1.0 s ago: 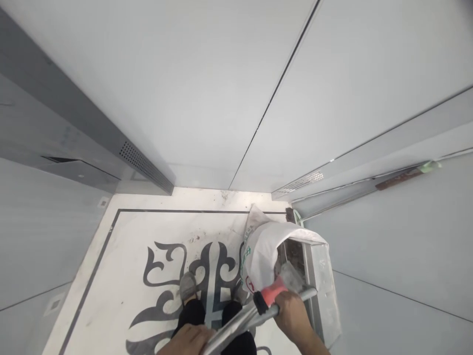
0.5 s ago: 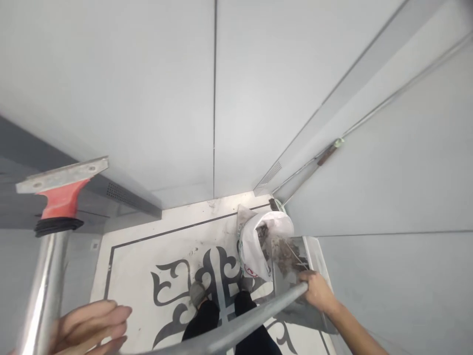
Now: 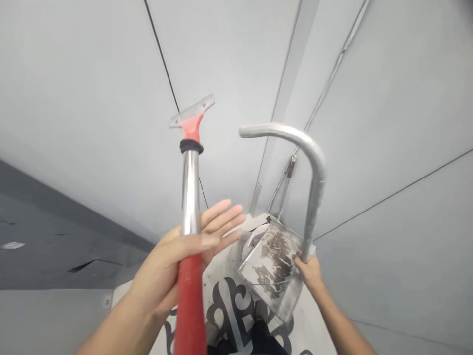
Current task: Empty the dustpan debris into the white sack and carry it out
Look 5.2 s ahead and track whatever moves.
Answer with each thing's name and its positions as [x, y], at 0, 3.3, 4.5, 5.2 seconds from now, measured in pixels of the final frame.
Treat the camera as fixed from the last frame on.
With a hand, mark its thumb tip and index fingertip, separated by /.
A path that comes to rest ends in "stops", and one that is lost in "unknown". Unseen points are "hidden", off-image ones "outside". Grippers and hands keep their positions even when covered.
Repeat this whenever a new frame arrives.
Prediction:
metal long-handled dustpan: hidden [211, 290] [211, 290] [200, 277]
red-handled scraper: [191, 222] [291, 251] [247, 278] [257, 276]
white sack: [255, 240] [262, 264] [280, 268] [280, 268]
left hand: [213, 236]/[222, 207] [239, 265]/[237, 264] [181, 301]/[190, 309] [59, 280]/[53, 316]

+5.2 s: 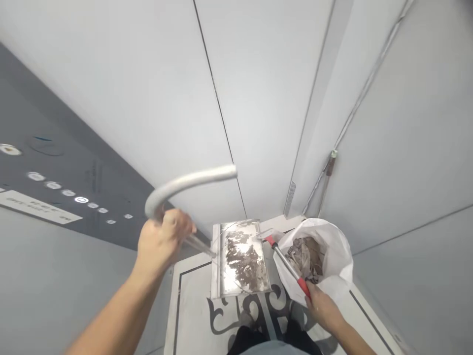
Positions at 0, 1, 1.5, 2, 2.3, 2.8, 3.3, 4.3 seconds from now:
metal long-handled dustpan: [239, 258] [299, 239] [314, 253] [311, 256] [311, 255] [311, 253] [315, 258] [311, 260]
red-handled scraper: [292, 270] [336, 270] [340, 248] [334, 259] [335, 276] [337, 270] [339, 265] [339, 273]
left hand: [175, 212]/[167, 239] [419, 176]/[367, 193] [472, 208]/[431, 218] [467, 216]/[433, 223] [446, 213]/[422, 220] [443, 217]/[422, 221] [447, 223]/[426, 224] [465, 232]/[433, 233]
right hand: [312, 299]/[306, 287] [364, 293]/[357, 289] [346, 257]/[339, 253] [343, 270]/[337, 267] [353, 294]/[341, 283] unknown

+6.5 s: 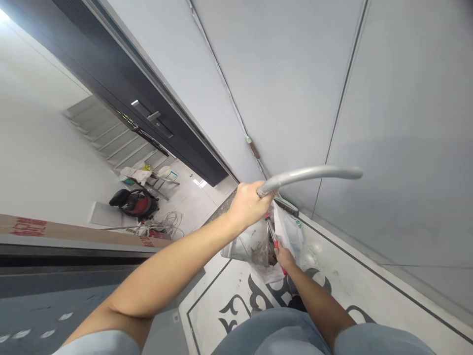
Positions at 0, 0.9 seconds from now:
metal long-handled dustpan: [247, 241] [256, 234]
red-handled scraper: [275, 242] [283, 272]
left hand: [274, 189]/[262, 204] [269, 199]/[260, 208]
right hand: [278, 252]/[280, 245] [284, 277]/[283, 271]

